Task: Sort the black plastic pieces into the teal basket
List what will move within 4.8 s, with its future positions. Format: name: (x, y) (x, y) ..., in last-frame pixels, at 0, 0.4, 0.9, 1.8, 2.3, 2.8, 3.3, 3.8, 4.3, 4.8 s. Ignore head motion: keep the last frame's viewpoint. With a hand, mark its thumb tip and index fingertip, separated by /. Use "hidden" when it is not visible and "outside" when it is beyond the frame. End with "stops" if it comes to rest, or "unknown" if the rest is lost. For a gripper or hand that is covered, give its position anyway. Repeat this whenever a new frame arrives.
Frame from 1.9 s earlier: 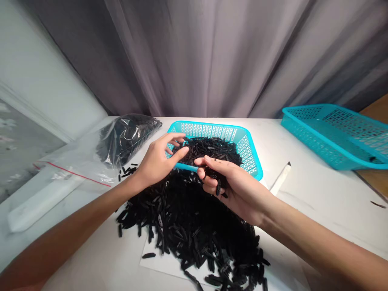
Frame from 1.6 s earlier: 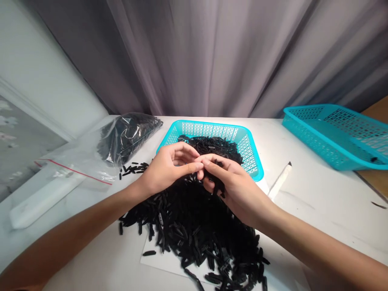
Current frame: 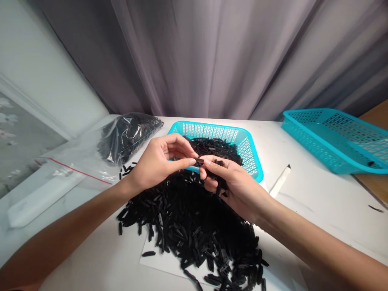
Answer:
left hand: (199, 161)/(193, 154) (200, 161)/(193, 152) (197, 161)/(192, 153) (208, 186)/(203, 177) (195, 165)/(195, 164) (198, 162)/(197, 162) (196, 158)/(198, 161) (196, 157)/(197, 159) (197, 157)/(197, 162) (190, 147)/(191, 144)
right hand: (202, 158)/(201, 168) (202, 159)/(202, 164) (202, 160)/(201, 167) (199, 161)/(199, 170) (197, 163)/(199, 169) (201, 158)/(203, 167) (203, 157)/(208, 169) (202, 159)/(206, 167) (202, 157)/(209, 171) (204, 157)/(200, 161)

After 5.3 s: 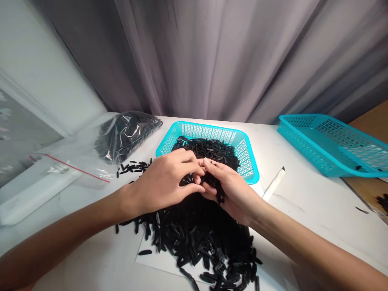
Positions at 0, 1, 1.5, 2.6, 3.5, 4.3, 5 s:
handful of black plastic pieces: (215, 184) (217, 184) (217, 183) (219, 182) (221, 180) stops
left hand: (202, 185)/(205, 178) (195, 160)/(196, 159) (198, 163)/(198, 160) (192, 179)/(195, 184) (189, 175)/(197, 179) (186, 157)/(189, 164) (194, 155)/(197, 155)
right hand: (200, 158)/(199, 168) (201, 157)/(203, 173) (200, 159)/(200, 167) (203, 155)/(207, 169) (205, 154)/(210, 168) (206, 153)/(211, 167) (207, 152)/(203, 162)

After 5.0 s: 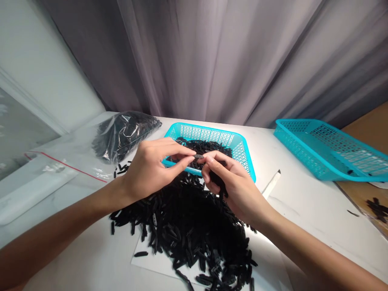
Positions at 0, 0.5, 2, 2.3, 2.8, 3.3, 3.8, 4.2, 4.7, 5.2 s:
white craft knife: (270, 187) (270, 187) (270, 187) (270, 187) (270, 187) (264, 191) (285, 250) (291, 276) (281, 290) outside
handful of black plastic pieces: (218, 180) (216, 180) (214, 180) (207, 184) hidden hidden hidden hidden hidden hidden
small black plastic piece: (198, 156) (199, 158) (197, 160) (195, 156) (204, 172) (212, 187) (220, 202) (218, 200) (217, 199) (219, 202)
left hand: (192, 157)/(196, 156) (192, 158)/(194, 157) (197, 158)/(196, 157) (193, 154)/(193, 156) (196, 161)/(197, 158) (222, 213)/(223, 214) (217, 203)/(219, 202) (218, 197)/(217, 200) (218, 196)/(216, 201) (221, 201)/(218, 205)
right hand: (205, 154)/(201, 164) (202, 155)/(203, 164) (200, 157)/(198, 172) (190, 172)/(190, 184) (206, 203)/(190, 194) (281, 189)/(275, 193) (237, 213)/(234, 199) (237, 226)/(235, 222) (235, 228)/(231, 228) (233, 230)/(227, 232)

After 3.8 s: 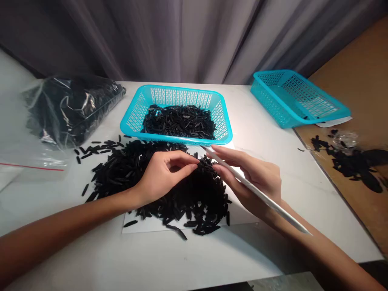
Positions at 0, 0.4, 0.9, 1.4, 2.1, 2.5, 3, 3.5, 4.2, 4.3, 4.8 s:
white craft knife: (255, 190) (258, 209) (250, 220) (242, 226) (253, 225) (252, 225) (256, 227) (261, 232) (260, 233) (268, 203) (252, 173)
small black plastic piece: (199, 163) (197, 162) (196, 161) (199, 164) (198, 167) (199, 168) (201, 170) (203, 172) hidden hidden hidden
left hand: (197, 165)/(199, 164) (197, 160)/(197, 163) (197, 159)/(196, 164) (200, 163)/(198, 167) (202, 162)/(198, 170) (199, 163)/(197, 170) (202, 165)/(198, 170) (205, 168)/(201, 172) (204, 165)/(198, 172) (200, 159)/(197, 167) (174, 146)/(175, 138)
right hand: (215, 169)/(212, 158) (215, 180)/(213, 178) (213, 183)/(209, 184) (211, 185)/(206, 188) (212, 183)/(213, 188) (210, 184)/(209, 187) (210, 187)/(213, 193) (213, 189)/(215, 192) (227, 176)/(225, 185) (238, 157)/(235, 159) (247, 146)/(239, 147)

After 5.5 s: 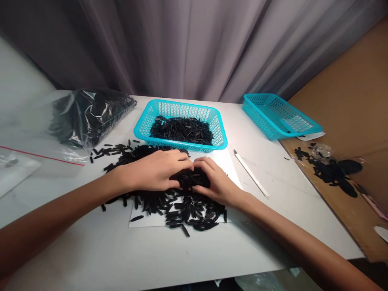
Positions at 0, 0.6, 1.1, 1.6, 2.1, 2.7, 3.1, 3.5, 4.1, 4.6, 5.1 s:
small black plastic piece: hidden hidden (194, 160) (197, 161) (197, 160) (199, 160) (198, 159) (196, 159) (198, 159) (202, 160) (201, 163)
left hand: (180, 183)/(190, 173) (187, 167)/(197, 159) (192, 165)/(192, 159) (196, 162)/(195, 159) (198, 164)/(201, 157) (198, 163)/(198, 156) (195, 159)/(195, 150) (192, 160)/(196, 148) (194, 159)/(198, 146) (194, 163)/(196, 160) (200, 163)/(202, 166)
right hand: (191, 186)/(189, 170) (182, 170)/(187, 160) (194, 164)/(198, 160) (198, 165)/(200, 159) (198, 165)/(201, 160) (202, 165)/(207, 161) (201, 164)/(207, 158) (202, 163)/(197, 155) (202, 156)/(202, 157) (206, 158)/(202, 137) (204, 161)/(204, 141)

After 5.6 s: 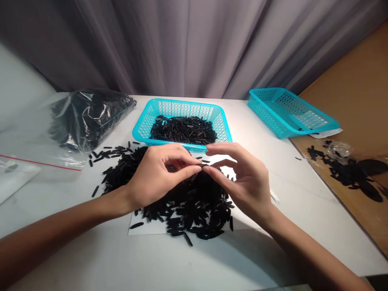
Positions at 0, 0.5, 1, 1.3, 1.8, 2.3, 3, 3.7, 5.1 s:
white craft knife: (274, 196) (274, 196) (274, 196) (274, 196) (274, 196) (274, 196) (260, 177) (334, 148) (279, 215)
left hand: (200, 167)/(203, 165) (200, 166)/(201, 163) (198, 167)/(200, 164) (201, 170)/(202, 166) (202, 169)/(201, 163) (204, 168)/(201, 176) (199, 165)/(195, 171) (199, 166)/(195, 172) (202, 169)/(199, 176)
right hand: (208, 168)/(207, 154) (207, 167)/(206, 165) (209, 169)/(208, 168) (211, 168)/(210, 170) (209, 167)/(210, 168) (213, 172)/(207, 177) (251, 165)/(259, 170) (295, 146)/(279, 137) (212, 182)/(216, 180)

